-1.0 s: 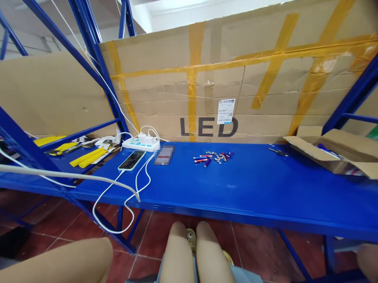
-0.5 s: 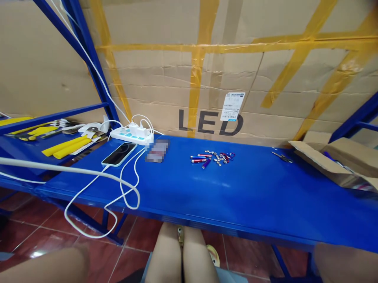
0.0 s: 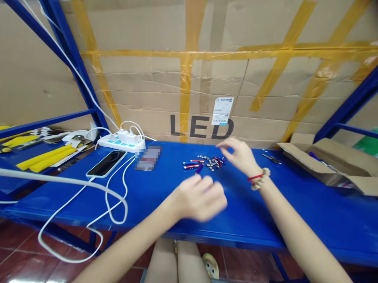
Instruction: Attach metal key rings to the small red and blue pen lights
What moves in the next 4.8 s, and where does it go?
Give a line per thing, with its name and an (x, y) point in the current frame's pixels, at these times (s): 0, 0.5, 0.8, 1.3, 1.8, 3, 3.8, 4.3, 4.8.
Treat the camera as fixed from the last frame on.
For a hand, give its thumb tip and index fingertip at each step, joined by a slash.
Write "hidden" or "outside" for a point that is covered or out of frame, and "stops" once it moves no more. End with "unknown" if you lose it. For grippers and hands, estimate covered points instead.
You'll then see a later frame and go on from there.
blue pen light: (199, 168) (200, 165) (200, 168) (199, 167) (196, 163) (197, 161) (196, 160) (199, 165) (199, 163)
left hand: (214, 182)/(213, 184) (200, 168)/(199, 164) (198, 168)/(200, 167) (203, 168)/(207, 165) (206, 168)/(199, 164) (204, 164)/(207, 159) (201, 163)/(203, 161) (207, 171)/(204, 167) (203, 167)/(205, 165)
right hand: (223, 147)/(218, 147) (214, 168)/(213, 166) (213, 170)/(212, 170) (211, 171)/(212, 171) (208, 174)/(208, 173) (209, 160)/(207, 159) (208, 162)/(207, 157) (212, 168)/(211, 168) (210, 162)/(208, 164)

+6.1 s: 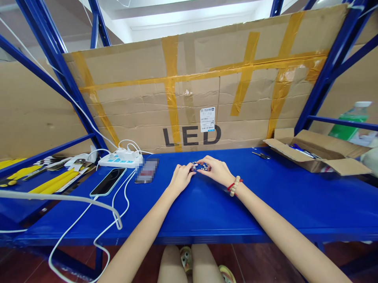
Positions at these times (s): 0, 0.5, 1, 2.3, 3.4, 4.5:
right hand: (199, 170)/(197, 165) (205, 171)/(203, 168) (204, 173)/(204, 173) (197, 166)/(196, 167) (207, 165)/(211, 167) (200, 166)/(199, 162)

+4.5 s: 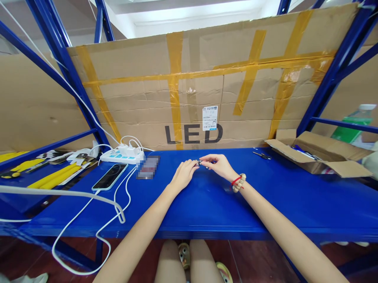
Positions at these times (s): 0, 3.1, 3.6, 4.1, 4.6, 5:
blue pen light: (197, 164) hidden hidden (208, 170) (204, 171) (204, 171)

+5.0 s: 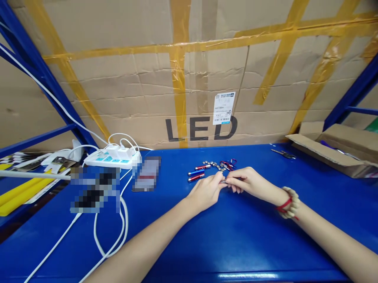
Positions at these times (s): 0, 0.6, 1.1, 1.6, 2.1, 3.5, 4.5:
blue pen light: (223, 182) (220, 176) (221, 173) (221, 173) (222, 174) (224, 179) (220, 177)
left hand: (224, 184)/(222, 186) (222, 180)/(224, 176) (222, 176)/(223, 173) (221, 176)/(222, 173) (222, 177)/(223, 174) (223, 181)/(227, 180) (222, 179)/(224, 177)
right hand: (224, 180)/(232, 190) (223, 176)/(230, 186) (228, 172)/(229, 170) (231, 173)/(227, 172) (231, 175)/(227, 173) (231, 178)/(230, 180) (226, 174)/(227, 176)

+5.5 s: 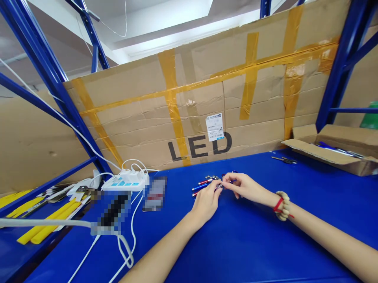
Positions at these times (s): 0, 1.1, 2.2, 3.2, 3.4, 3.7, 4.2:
blue pen light: (218, 186) (221, 195) (215, 195) stops
small silver metal end cap: (221, 185) hidden (233, 194) stops
left hand: (220, 189)/(224, 185) (226, 197)/(228, 193) (220, 219)/(223, 218) (218, 221)/(221, 228) (215, 225)/(221, 232) (204, 223)/(212, 230) (201, 223)/(209, 228)
right hand: (221, 184)/(223, 187) (230, 187)/(234, 192) (230, 184)/(236, 186) (229, 195)/(232, 180) (233, 198)/(236, 181) (236, 203)/(232, 187) (233, 199)/(229, 189)

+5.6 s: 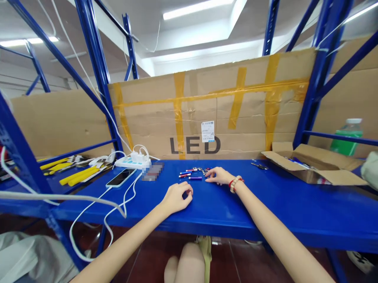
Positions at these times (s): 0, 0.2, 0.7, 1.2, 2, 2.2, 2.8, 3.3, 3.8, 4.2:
blue pen light: (195, 178) (195, 177) (196, 175) (192, 170) stops
left hand: (189, 194)/(192, 195) (200, 181)/(201, 179) (199, 176)/(198, 176) (194, 170)/(194, 167) (199, 177)/(196, 176) (198, 177)/(196, 174) (197, 175)/(195, 174) stops
right hand: (206, 180)/(206, 177) (206, 178)/(206, 178) (204, 180)/(206, 179) (202, 183)/(202, 180) (199, 172)/(201, 175) (196, 170)/(197, 172) (197, 170)/(199, 173) (203, 178)/(202, 179) (200, 181)/(200, 179) (200, 181)/(200, 181)

